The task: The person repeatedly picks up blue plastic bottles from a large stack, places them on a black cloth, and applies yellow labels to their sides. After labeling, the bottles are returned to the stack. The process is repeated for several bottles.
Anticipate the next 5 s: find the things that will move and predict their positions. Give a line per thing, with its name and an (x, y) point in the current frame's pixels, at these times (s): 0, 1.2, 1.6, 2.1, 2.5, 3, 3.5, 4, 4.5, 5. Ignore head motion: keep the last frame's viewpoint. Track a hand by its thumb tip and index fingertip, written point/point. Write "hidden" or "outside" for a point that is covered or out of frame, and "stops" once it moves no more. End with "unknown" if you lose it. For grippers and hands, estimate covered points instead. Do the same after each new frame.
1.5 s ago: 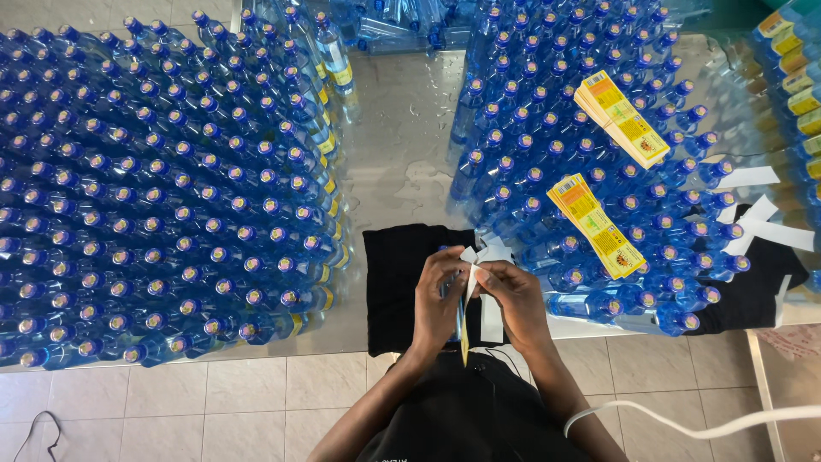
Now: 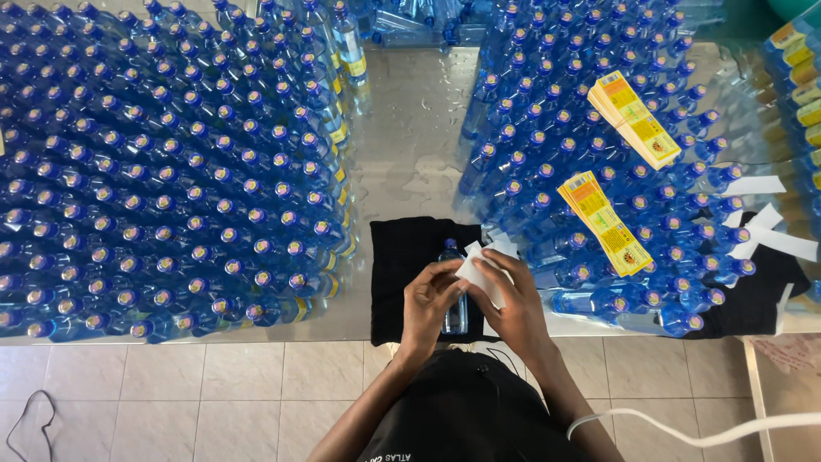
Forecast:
yellow bottle label: (477, 272) (475, 281) (436, 269) (472, 290) (474, 288) (494, 319) (602, 339) (520, 303) (452, 288) (454, 311)
white backing paper strip: (477, 272) (473, 283) (469, 292) (442, 327) (462, 286) (484, 302) (490, 274) (525, 272) (525, 272) hidden
left hand: (466, 280)/(461, 264) (450, 282)/(455, 272) (413, 260)/(402, 244) (441, 278)/(438, 267) (472, 313)/(478, 282) (480, 274)/(491, 293) (463, 234)/(463, 230) (502, 311)/(505, 297) (442, 296)/(439, 287) (445, 310)/(440, 318)
right hand: (467, 286)/(473, 259) (499, 280)/(499, 282) (506, 313)/(510, 305) (498, 284)/(495, 280) (503, 288)/(500, 282) (503, 302)/(495, 289) (646, 357)/(642, 345) (542, 298)/(533, 293) (482, 330)/(468, 330) (471, 310)/(474, 313)

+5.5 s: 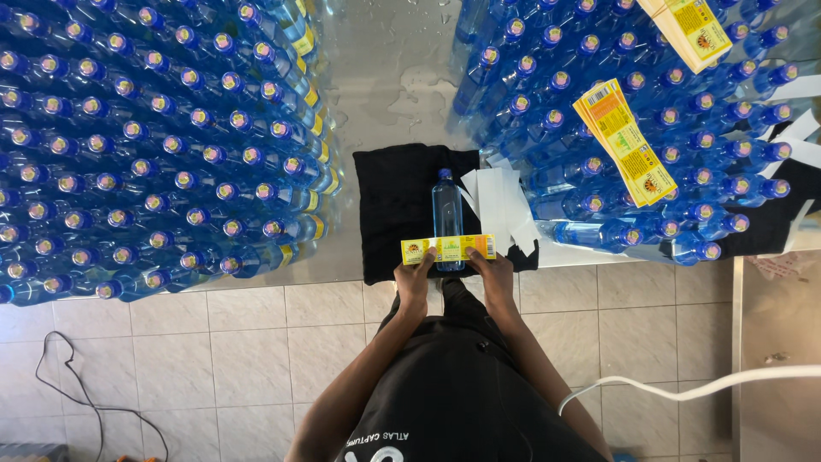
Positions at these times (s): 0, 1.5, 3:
blue plastic bottle: (448, 221) (400, 223) (387, 112)
yellow bottle label: (448, 249) (399, 254) (380, 131)
left hand: (441, 246)/(432, 258) (411, 254)/(407, 262) (411, 237)/(365, 195)
right hand: (465, 248)/(469, 248) (415, 249)/(413, 235) (376, 132)/(392, 103)

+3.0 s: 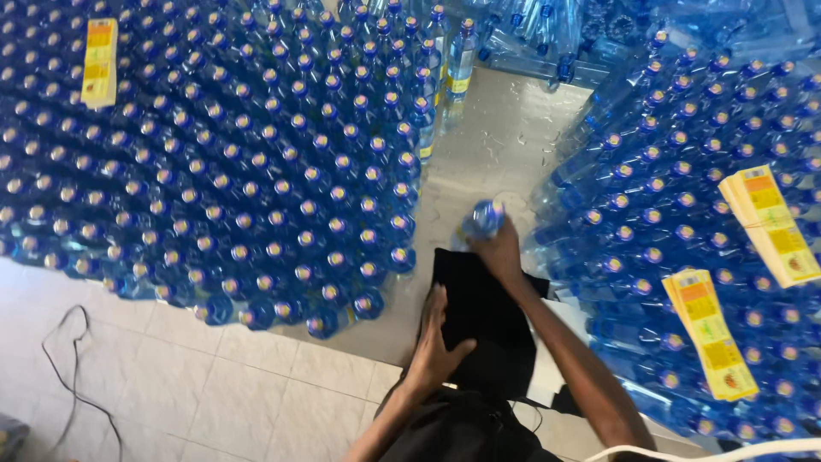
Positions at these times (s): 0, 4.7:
blue plastic bottle: (481, 225) (463, 72)
yellow bottle label: (467, 236) (457, 104)
left hand: (473, 344)/(442, 290) outside
right hand: (464, 237)/(484, 217) (681, 335)/(704, 325)

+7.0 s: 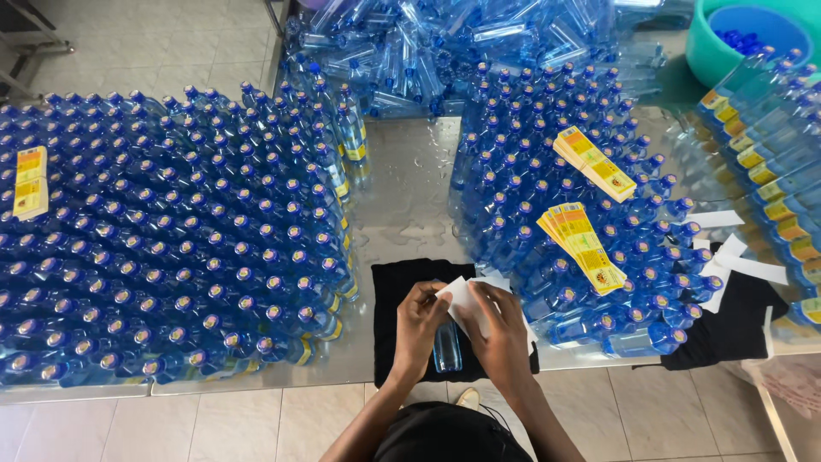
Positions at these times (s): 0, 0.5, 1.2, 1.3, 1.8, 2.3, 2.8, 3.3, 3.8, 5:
yellow bottle label: (464, 303) (458, 302) (479, 299) (482, 299) (489, 300) (474, 301) (490, 292) (527, 313) (502, 329) (446, 322)
white backing paper strip: (464, 303) (458, 302) (479, 299) (482, 299) (489, 300) (474, 307) (488, 297) (502, 306) (492, 315) (495, 306)
left hand: (449, 294)/(449, 290) (447, 293)/(450, 285) (478, 296)/(482, 291) (479, 296)/(485, 291) (470, 293)/(470, 287) (476, 291)/(465, 266) (473, 306)/(481, 301) (497, 313)/(499, 299) (488, 299)/(498, 298) (436, 313)/(444, 316)
right hand: (458, 312)/(470, 283) (450, 309)/(457, 286) (486, 299)/(485, 285) (489, 299)/(487, 287) (509, 297)/(513, 292) (521, 308)/(518, 290) (514, 299)/(509, 298) (504, 315)/(500, 307) (505, 308)/(498, 307) (474, 370)/(461, 358)

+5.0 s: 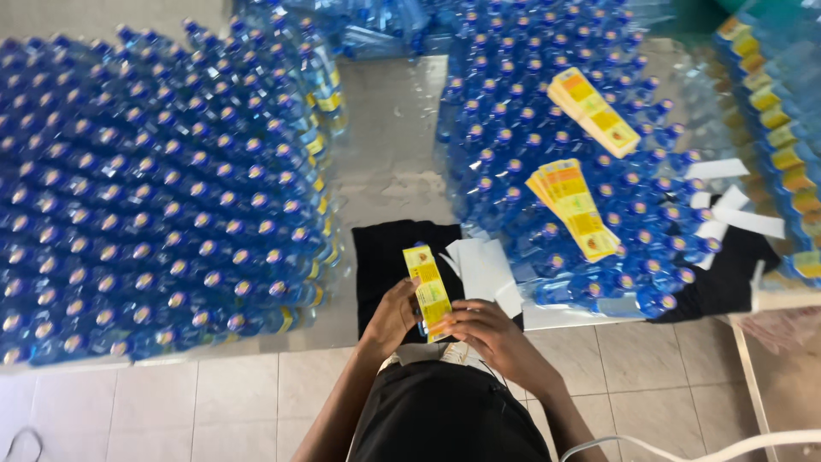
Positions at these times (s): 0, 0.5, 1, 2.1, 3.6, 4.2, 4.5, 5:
blue plastic bottle: (427, 293) (427, 293) (427, 293) (427, 293) (437, 257) (439, 285) (386, 250) (328, 108)
yellow bottle label: (428, 291) (426, 289) (427, 312) (429, 314) (410, 285) (425, 311) (399, 257) (361, 182)
left hand: (418, 281)/(427, 283) (414, 293)/(412, 292) (419, 316)/(415, 326) (421, 317)/(418, 326) (436, 326)/(421, 297) (434, 312)/(415, 284) (406, 291)/(366, 258) (363, 324)/(352, 301)
right hand: (456, 343)/(443, 330) (480, 300)/(465, 299) (444, 313)/(450, 315) (442, 314)/(449, 316) (422, 302)/(424, 266) (417, 313)/(428, 262) (383, 273)/(397, 239) (325, 130)/(340, 107)

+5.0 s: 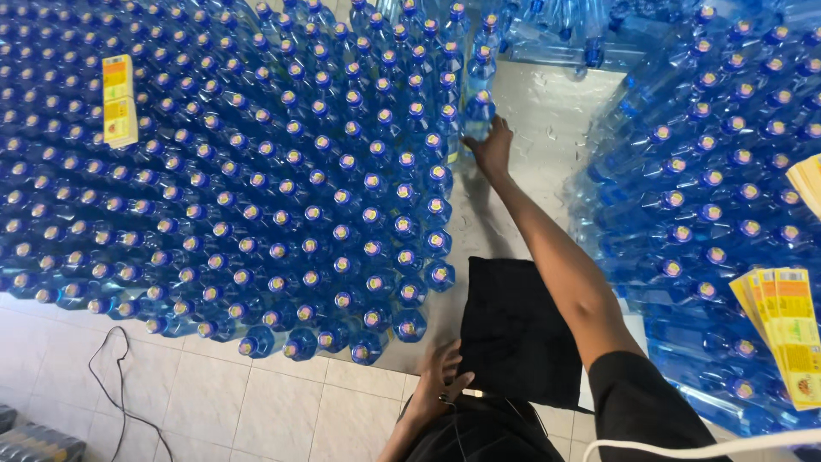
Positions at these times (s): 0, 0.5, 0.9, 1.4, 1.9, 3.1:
yellow bottle label: (498, 215) (474, 131) stops
blue plastic bottle: hidden (639, 156) (567, 232) (537, 325) (545, 334) (577, 376)
yellow bottle label: hidden hidden hidden (777, 323) (788, 320) (622, 397)
left hand: (471, 375)/(457, 340) (493, 372)/(493, 346) (536, 313)/(510, 270) (562, 335)/(528, 307) (564, 340)/(524, 310) (598, 390)/(596, 383)
right hand: (460, 138)/(482, 115) (629, 138)/(654, 159) (583, 218)/(583, 214) (770, 307)/(789, 305) (791, 326)/(805, 321) (603, 414)/(626, 396)

